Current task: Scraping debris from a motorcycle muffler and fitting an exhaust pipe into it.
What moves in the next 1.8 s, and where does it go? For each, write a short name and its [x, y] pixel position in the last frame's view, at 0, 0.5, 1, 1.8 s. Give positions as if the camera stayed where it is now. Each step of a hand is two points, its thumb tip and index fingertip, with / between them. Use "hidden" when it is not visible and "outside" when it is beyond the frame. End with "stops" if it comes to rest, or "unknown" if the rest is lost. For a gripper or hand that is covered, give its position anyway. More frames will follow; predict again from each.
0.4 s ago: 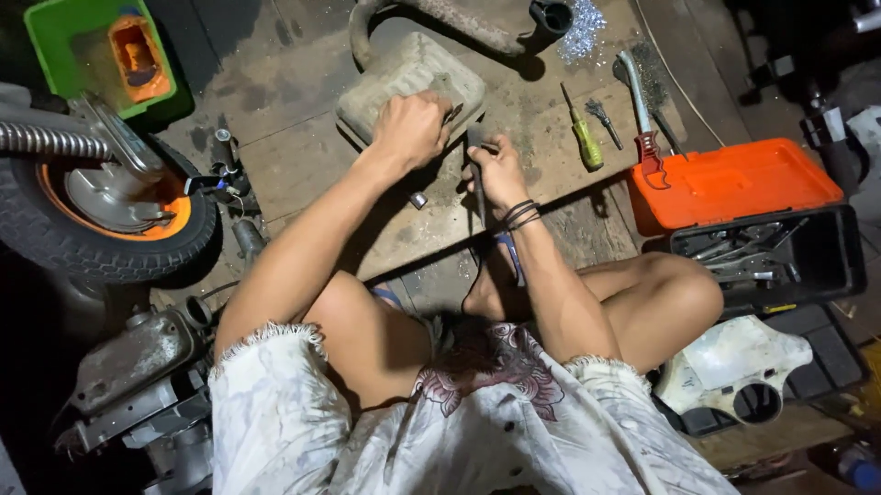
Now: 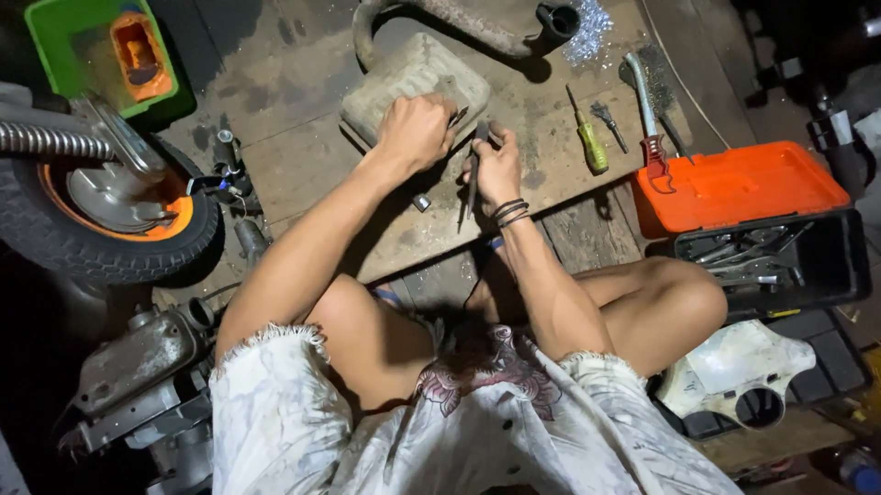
long dark metal file: [476, 168] [486, 170] [496, 162] [508, 156]
right hand: [477, 146]/[489, 133] [486, 138]/[495, 126] [493, 133]/[500, 119] [498, 125]/[501, 113]

